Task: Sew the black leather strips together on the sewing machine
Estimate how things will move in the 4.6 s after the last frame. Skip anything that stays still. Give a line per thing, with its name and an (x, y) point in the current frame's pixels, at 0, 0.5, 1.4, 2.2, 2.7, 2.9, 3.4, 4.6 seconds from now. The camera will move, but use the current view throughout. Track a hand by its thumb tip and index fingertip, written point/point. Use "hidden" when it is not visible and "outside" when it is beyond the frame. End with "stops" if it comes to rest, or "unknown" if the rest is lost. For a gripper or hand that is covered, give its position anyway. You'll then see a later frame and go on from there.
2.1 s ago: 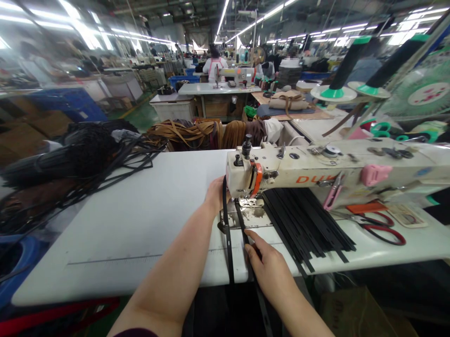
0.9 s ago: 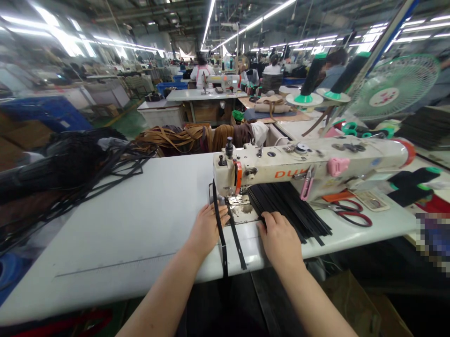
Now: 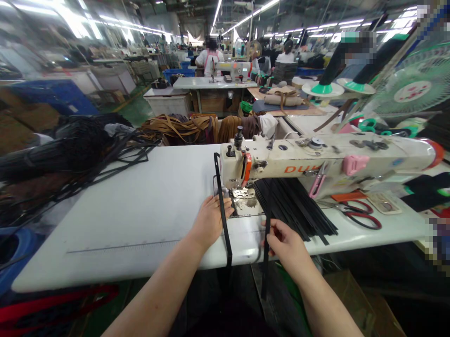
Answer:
long joined black leather strip: (224, 223) (222, 226) (219, 225) (211, 225) (204, 225) (224, 229) stops
black leather strip: (267, 239) (267, 234) (242, 236) (240, 232) (239, 228) (240, 229) (237, 223) hidden
left hand: (229, 207)/(234, 203) (231, 208)/(234, 202) (230, 180)/(231, 175) unknown
right hand: (266, 233)/(261, 223) (262, 230)/(260, 234) (243, 230)/(237, 217) (242, 227)/(237, 215) (242, 228)/(238, 214) (247, 225)/(243, 214) (268, 215)/(271, 206) (265, 225)/(265, 230)

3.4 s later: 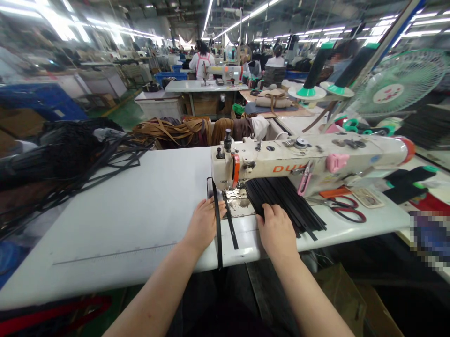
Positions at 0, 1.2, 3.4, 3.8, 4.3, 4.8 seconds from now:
black leather strip: hidden (262, 232) (235, 233) (234, 229) (231, 226) (228, 214)
right hand: (261, 215)/(264, 206) (257, 224)/(258, 229) (235, 229)/(231, 218) (237, 231)/(233, 218) (262, 217)/(264, 208) (262, 215)/(263, 211)

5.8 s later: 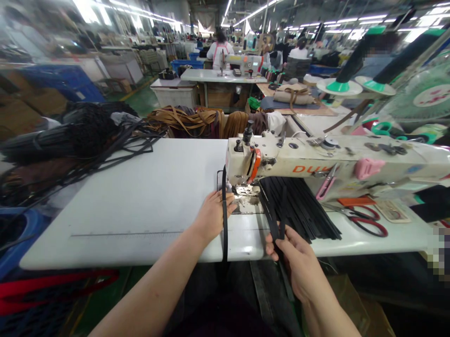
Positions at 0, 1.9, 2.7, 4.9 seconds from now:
bunch of black leather strips: (278, 236) (252, 242) stops
left hand: (234, 204)/(238, 199) (233, 178)/(232, 176) stops
right hand: (273, 237)/(271, 232) (241, 238)/(245, 234) (254, 234)/(243, 242) (244, 239)/(246, 242)

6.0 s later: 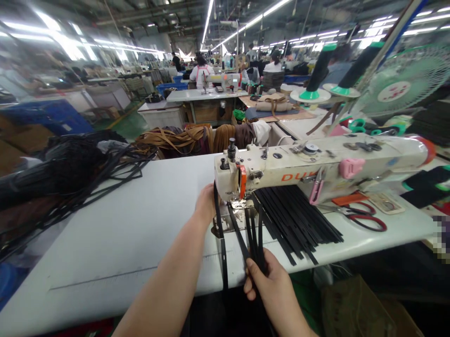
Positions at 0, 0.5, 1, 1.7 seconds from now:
bunch of black leather strips: (256, 257) (259, 256) (262, 254) (268, 263)

